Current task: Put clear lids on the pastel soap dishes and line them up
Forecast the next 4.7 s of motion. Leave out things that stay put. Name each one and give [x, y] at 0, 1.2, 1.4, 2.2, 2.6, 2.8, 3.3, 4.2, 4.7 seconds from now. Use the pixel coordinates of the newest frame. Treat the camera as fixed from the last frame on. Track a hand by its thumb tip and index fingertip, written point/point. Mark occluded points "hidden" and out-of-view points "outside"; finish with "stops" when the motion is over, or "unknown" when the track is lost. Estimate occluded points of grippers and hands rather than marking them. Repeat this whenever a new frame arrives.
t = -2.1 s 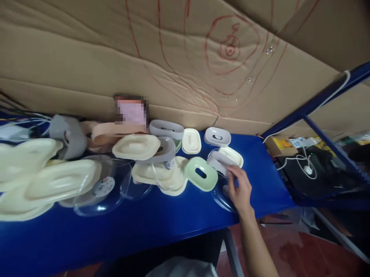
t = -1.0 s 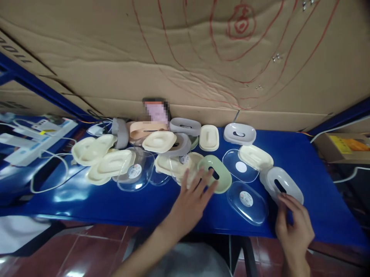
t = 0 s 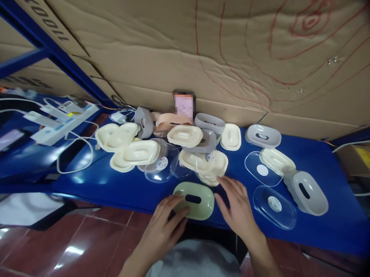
green soap dish: [194, 200] [202, 191] [202, 191] [205, 190] [223, 199] [222, 200] [214, 196] [200, 198] [202, 197]
cream soap dish tray: [214, 169] [234, 179] [234, 180] [229, 201] [223, 200] [221, 200] [214, 196] hidden hidden
clear lid with sticker: [161, 162] [156, 199] [164, 193] [165, 185] [165, 185] [165, 185] [172, 187] [199, 196] [201, 195]
left hand: [181, 215]/[189, 210] [161, 188]/[158, 187] [171, 186]/[170, 185] [186, 203]/[188, 196] [205, 213]/[207, 206] [209, 218]/[209, 209] [173, 200]/[178, 189] [192, 213]/[195, 199] [192, 214]/[197, 204]
right hand: [222, 196]/[218, 181] [217, 208]/[215, 191] [219, 209]/[222, 190] [243, 225]/[233, 222] [232, 218]/[232, 201] [230, 216]/[227, 199] [227, 214]/[228, 195] [213, 215]/[203, 202] [213, 213]/[211, 197]

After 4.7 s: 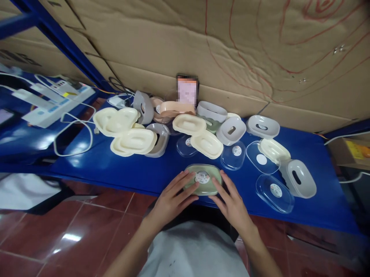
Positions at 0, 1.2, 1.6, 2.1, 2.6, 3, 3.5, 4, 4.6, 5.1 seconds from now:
green soap dish: [203, 180] [295, 138] stops
gray soap dish: [231, 131] [231, 131] [231, 131] [231, 129] [202, 174] [197, 173] [198, 174] [200, 176] [198, 175] [332, 173]
cream soap dish tray: [207, 144] [207, 144] [207, 148] [193, 177] [201, 184] [198, 174] [199, 173] hidden hidden hidden
clear lid with sticker: [202, 178] [296, 137] stops
clear lid with sticker: [234, 155] [234, 155] [234, 155] [234, 155] [234, 155] [234, 155] [231, 157] [201, 174] [197, 172] [334, 170]
left hand: [193, 195]/[199, 185] [194, 179]/[199, 172] [202, 159]/[207, 157] [187, 190]/[195, 186] [189, 185]/[193, 170] [189, 185]/[190, 178] [188, 185]/[191, 179] [188, 187]/[188, 163] [189, 187]/[190, 164] [185, 180]/[189, 171]
right hand: [213, 195]/[212, 179] [297, 143]/[306, 139] [249, 182]/[249, 167] [223, 143]/[222, 131] [224, 188]/[214, 183] [206, 189]/[198, 179] [222, 175]/[225, 161] [209, 191]/[205, 176] [204, 188]/[195, 177] [312, 181]/[347, 174]

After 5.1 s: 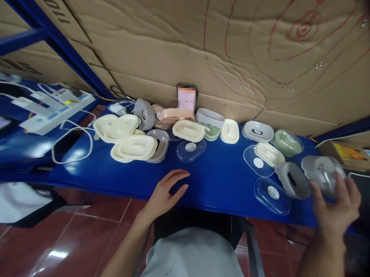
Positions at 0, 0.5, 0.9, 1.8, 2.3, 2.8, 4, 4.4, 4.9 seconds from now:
gray soap dish: [294, 180] [294, 180] [291, 176] [249, 171] [239, 189] [215, 185] [211, 186] [214, 189] [217, 189]
gray soap dish: [323, 174] [311, 173] stops
cream soap dish tray: [269, 155] [269, 155] [269, 155] [269, 155] [269, 155] [268, 157] [211, 186] [214, 188] hidden
clear lid with sticker: [324, 171] [313, 171] stops
clear lid with sticker: [258, 162] [258, 162] [258, 162] [258, 162] [258, 162] [258, 162] [258, 162] [244, 163] [220, 188]
clear lid with sticker: [273, 195] [273, 195] [273, 195] [236, 188] [209, 154] stops
clear lid with sticker: [191, 149] [191, 149] [192, 156] [178, 158] stops
left hand: [185, 184]/[190, 175] [185, 179]/[190, 167] [190, 170]/[187, 160] [226, 213]/[234, 203] [209, 188]/[219, 172] [206, 198]/[212, 194] [201, 200]/[206, 195] [205, 201]/[209, 186] [209, 205]/[213, 183]
right hand: [306, 182]/[336, 174] [316, 181]/[326, 173] [284, 187]/[286, 180] [255, 187]/[253, 181] [244, 209]/[239, 202] [267, 172]/[270, 164] [227, 200]/[222, 188] [255, 174]/[250, 168] [235, 182]/[229, 172]

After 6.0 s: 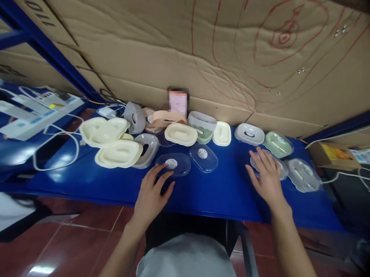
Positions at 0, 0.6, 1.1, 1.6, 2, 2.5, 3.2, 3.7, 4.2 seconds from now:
gray soap dish: [249, 134] [232, 164] [210, 188] [201, 187] [217, 190] [221, 188] [194, 194] [210, 188] [213, 186]
cream soap dish tray: [222, 133] [222, 133] [222, 133] [237, 167] [216, 189] [220, 188] [194, 194] hidden hidden
clear lid with sticker: [203, 157] [203, 157] [203, 157] [203, 157] [203, 157] [203, 157] [203, 157] [211, 185] [213, 183]
clear lid with sticker: [173, 165] [173, 169] [167, 169] stops
left hand: [172, 181]/[173, 171] [166, 182]/[167, 169] [167, 184]/[170, 173] [189, 201]/[193, 196] [205, 203]/[208, 197] [210, 203]/[215, 196] [182, 209]/[187, 205] [199, 202]/[198, 175] [194, 198]/[198, 180]
right hand: [249, 165]/[251, 150] [232, 181]/[228, 168] [222, 173]/[215, 162] [239, 185]/[237, 174] [232, 209]/[241, 192] [229, 205]/[229, 189] [210, 176]/[209, 162] [220, 205]/[213, 189] [221, 200]/[215, 186]

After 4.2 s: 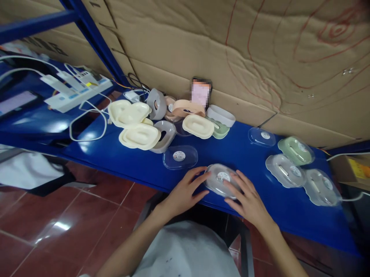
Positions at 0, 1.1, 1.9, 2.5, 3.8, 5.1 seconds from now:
gray soap dish: [222, 181] [257, 151] stops
gray soap dish: [221, 115] [227, 163] [202, 181] [220, 174] [222, 172] [224, 169]
cream soap dish tray: [198, 126] [198, 126] [212, 138] [220, 173] [222, 171] hidden
clear lid with sticker: [223, 178] [259, 148] stops
clear lid with sticker: [180, 157] [187, 161] [180, 157] stops
clear lid with sticker: hidden hidden hidden hidden [191, 106] [229, 171]
left hand: [204, 188]/[211, 172] [182, 173]/[186, 164] [189, 192]/[194, 190] [210, 186]/[215, 183] [183, 106]/[185, 96] [209, 169]/[215, 161]
right hand: [229, 196]/[226, 181] [231, 180]/[227, 170] [223, 153]/[216, 147] [229, 197]/[236, 176] [230, 188]/[230, 174] [240, 188]/[240, 168]

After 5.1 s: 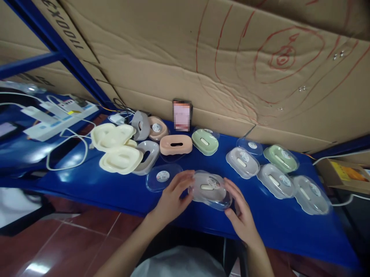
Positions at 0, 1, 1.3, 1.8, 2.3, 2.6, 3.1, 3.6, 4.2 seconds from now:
gray soap dish: [207, 188] [206, 190] [206, 189] [207, 190] [251, 195] stops
peach soap dish: [176, 145] [176, 145] [176, 145] [176, 145] [176, 145] [176, 145] [178, 159] [162, 189] [157, 185]
clear lid with sticker: [164, 177] [164, 177] [164, 177] [164, 177] [176, 181] [187, 184] [187, 184] [192, 179] [200, 175]
clear lid with sticker: [212, 189] [207, 187] [207, 187] [209, 187] [253, 194] stops
left hand: [191, 189]/[195, 181] [200, 203]/[200, 186] [199, 203]/[201, 186] [198, 204]/[198, 189] [173, 196]/[177, 186] [174, 171]/[181, 160] [172, 173]/[176, 167] [154, 207]/[160, 200] [138, 199]/[145, 188]
right hand: [225, 206]/[224, 184] [215, 204]/[217, 187] [215, 205]/[217, 186] [219, 207]/[216, 191] [240, 214]/[250, 198] [198, 215]/[192, 199] [198, 212]/[195, 194] [197, 209]/[195, 190] [183, 217]/[175, 199]

